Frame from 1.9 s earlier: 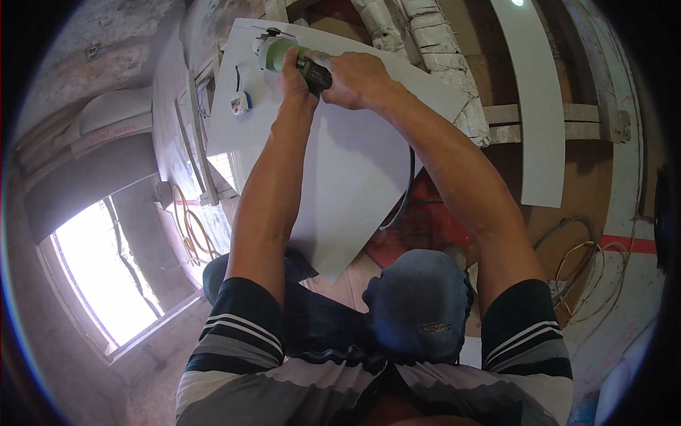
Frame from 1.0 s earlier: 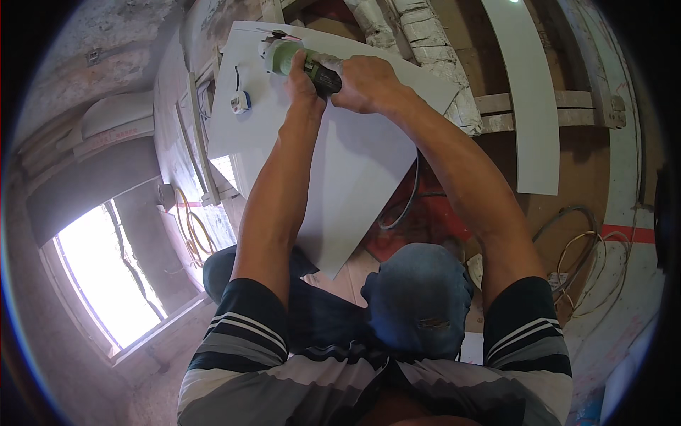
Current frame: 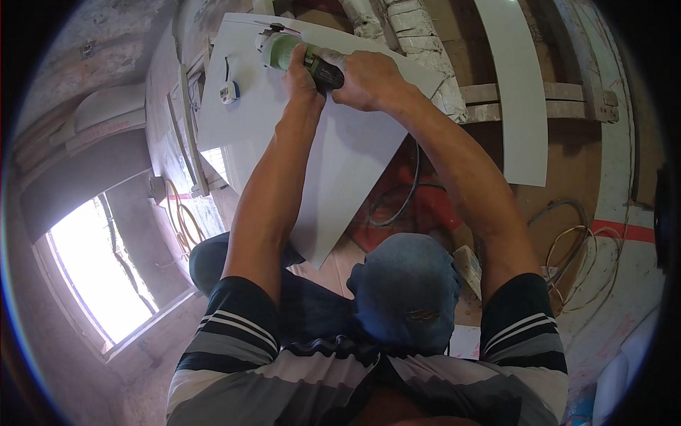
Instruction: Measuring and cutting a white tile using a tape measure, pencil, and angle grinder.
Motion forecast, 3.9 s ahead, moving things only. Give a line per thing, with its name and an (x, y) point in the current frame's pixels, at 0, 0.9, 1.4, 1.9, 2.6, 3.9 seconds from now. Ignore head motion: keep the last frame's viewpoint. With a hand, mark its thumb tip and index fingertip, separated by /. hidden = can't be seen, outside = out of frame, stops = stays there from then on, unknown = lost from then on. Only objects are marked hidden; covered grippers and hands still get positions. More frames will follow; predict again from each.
green and black angle grinder: (302, 56) (314, 63) (322, 66) (330, 69) (342, 74) (369, 87)
left hand: (301, 45)/(308, 44) (313, 49)/(319, 49) (322, 52)/(327, 52) (329, 55)/(335, 55) (341, 60)/(346, 59) (368, 71)/(373, 72)
right hand: (342, 92)/(352, 80) (356, 105)/(372, 88) (366, 109)/(378, 89) (374, 115)/(386, 92) (386, 119)/(400, 102) (419, 138)/(406, 97)

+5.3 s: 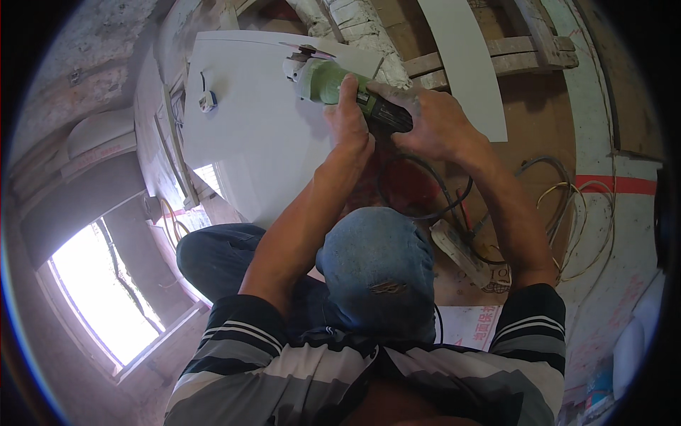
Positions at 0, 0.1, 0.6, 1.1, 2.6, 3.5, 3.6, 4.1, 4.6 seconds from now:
green and black angle grinder: (349, 91) (350, 92) (364, 97) (378, 102) (245, 94) (201, 57) stops
left hand: (349, 77)/(351, 75) (348, 76)/(353, 76) (365, 83)/(370, 85) (384, 91)/(381, 88) (230, 82)/(236, 77) (197, 46)/(203, 47) stops
right hand: (402, 135)/(377, 86) (404, 137)/(380, 88) (419, 143)/(397, 96) (435, 152)/(414, 105) (323, 48)/(330, 33) (227, 74)/(217, 48) (224, 71)/(215, 46) (219, 68)/(215, 45) (219, 70)/(215, 48)

